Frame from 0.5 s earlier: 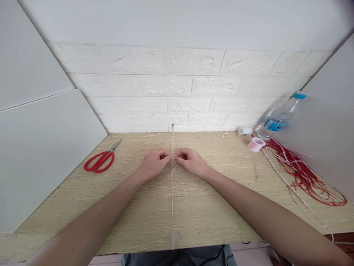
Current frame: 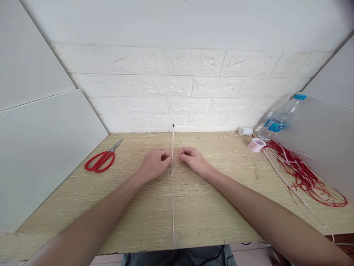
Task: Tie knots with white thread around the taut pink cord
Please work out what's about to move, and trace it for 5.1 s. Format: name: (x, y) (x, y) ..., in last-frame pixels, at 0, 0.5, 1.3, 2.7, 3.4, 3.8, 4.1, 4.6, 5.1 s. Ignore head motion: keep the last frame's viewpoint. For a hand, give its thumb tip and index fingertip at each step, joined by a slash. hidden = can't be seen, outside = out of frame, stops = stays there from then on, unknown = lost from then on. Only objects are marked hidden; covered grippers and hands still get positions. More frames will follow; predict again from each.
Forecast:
right hand: (181, 158)/(180, 160) (174, 177)/(174, 179) (177, 162)/(174, 157) (175, 160)/(175, 164) (175, 160)/(174, 147) (177, 160)/(174, 148) (176, 159)/(175, 148) (176, 157)/(175, 150) (178, 159)/(176, 148)

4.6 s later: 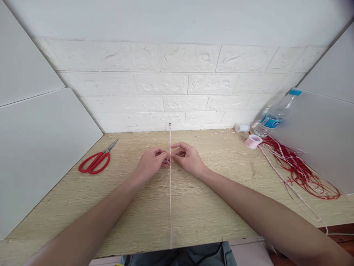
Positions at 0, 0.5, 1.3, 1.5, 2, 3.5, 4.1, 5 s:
left hand: (171, 154)/(170, 157) (167, 154)/(166, 157) (167, 150)/(172, 154) (167, 150)/(173, 155) (167, 157)/(166, 163) (168, 159)/(158, 167) (167, 156)/(163, 165) (167, 155)/(163, 165)
right hand: (173, 156)/(172, 149) (175, 158)/(172, 147) (172, 160)/(169, 159) (169, 162)/(169, 164) (179, 155)/(188, 161) (179, 153)/(179, 155) (179, 164)/(170, 156) (177, 164)/(174, 156)

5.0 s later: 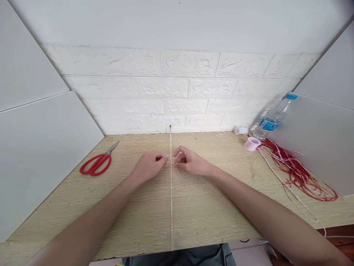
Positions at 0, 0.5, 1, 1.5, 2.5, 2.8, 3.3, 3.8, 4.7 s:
thin white thread: (173, 163) (173, 164) (173, 163) (172, 164) (171, 161) (169, 159) (167, 159) (169, 160) (170, 159)
left hand: (168, 157)/(164, 166) (165, 163)/(167, 162) (171, 162)/(166, 170) (171, 163)/(168, 167) (171, 160)/(170, 163) (166, 158)/(165, 160) (163, 152)/(159, 160) (160, 147)/(157, 152) (156, 148)/(151, 153)
right hand: (178, 166)/(175, 158) (178, 166)/(172, 167) (179, 162)/(172, 163) (178, 162)/(170, 163) (178, 161)/(171, 161) (180, 161)/(172, 162) (179, 164)/(174, 165) (182, 164)/(177, 159) (181, 153)/(179, 150)

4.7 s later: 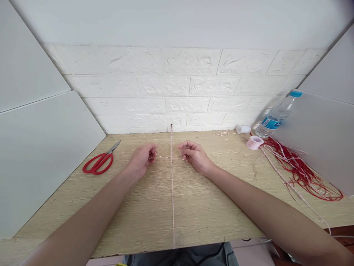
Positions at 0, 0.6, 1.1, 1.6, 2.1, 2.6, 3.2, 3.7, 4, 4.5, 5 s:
left hand: (158, 147)/(152, 152) (161, 144)/(159, 151) (169, 153)/(172, 160) (177, 158)/(177, 159) (172, 159)/(172, 161) (173, 158)/(171, 162) (172, 159)/(168, 165) (169, 158)/(164, 164) (169, 158)/(164, 164) (168, 159)/(166, 163) (167, 156)/(165, 158)
right hand: (182, 152)/(180, 149) (179, 156)/(176, 153) (176, 157)/(175, 162) (176, 154)/(177, 158) (182, 153)/(177, 152) (176, 159)/(177, 163) (180, 158)/(183, 162) (181, 158)/(183, 160) (181, 158)/(184, 161) (183, 151)/(186, 156) (193, 146)/(196, 134)

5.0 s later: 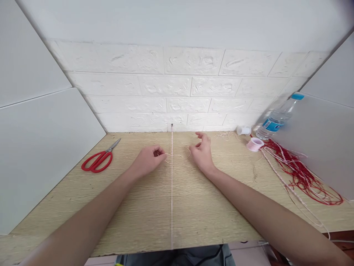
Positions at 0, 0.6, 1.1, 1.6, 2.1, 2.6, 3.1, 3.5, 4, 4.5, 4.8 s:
left hand: (167, 156)/(164, 158) (172, 154)/(172, 154) (171, 149)/(173, 153) (171, 152)/(178, 149) (170, 150)/(178, 146) (170, 155)/(170, 159) (169, 160)/(169, 165) (170, 163)/(171, 166) (171, 161)/(170, 167) (168, 162)/(173, 163) (168, 161)/(173, 162)
right hand: (193, 147)/(197, 135) (173, 160)/(176, 162) (176, 160)/(178, 161) (173, 161)/(176, 140) (176, 157)/(177, 141) (186, 158)/(179, 150) (186, 154)/(181, 157) (181, 155)/(183, 156) (180, 157)/(179, 154) (181, 167)/(176, 157) (180, 169)/(177, 162)

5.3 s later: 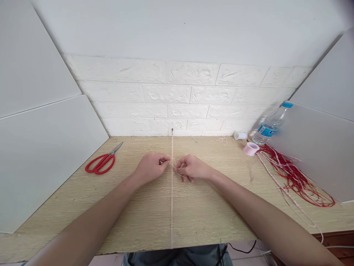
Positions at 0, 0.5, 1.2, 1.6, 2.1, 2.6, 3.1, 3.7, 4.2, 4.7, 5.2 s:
left hand: (169, 162)/(172, 163) (169, 160)/(169, 164) (171, 160)/(167, 166) (172, 165)/(167, 168) (176, 169)/(174, 170) (172, 167)/(171, 171) (170, 161)/(169, 163) (168, 158)/(163, 163) (168, 157)/(169, 162) (167, 153)/(166, 158) (165, 149)/(162, 156)
right hand: (178, 173)/(178, 174) (180, 166)/(178, 167) (178, 166)/(182, 170) (176, 166)/(181, 169) (175, 166)/(176, 168) (174, 165)/(175, 168) (176, 164)/(177, 167) (178, 161)/(180, 165) (179, 159)/(181, 162) (178, 161)/(181, 164) (178, 154)/(182, 158)

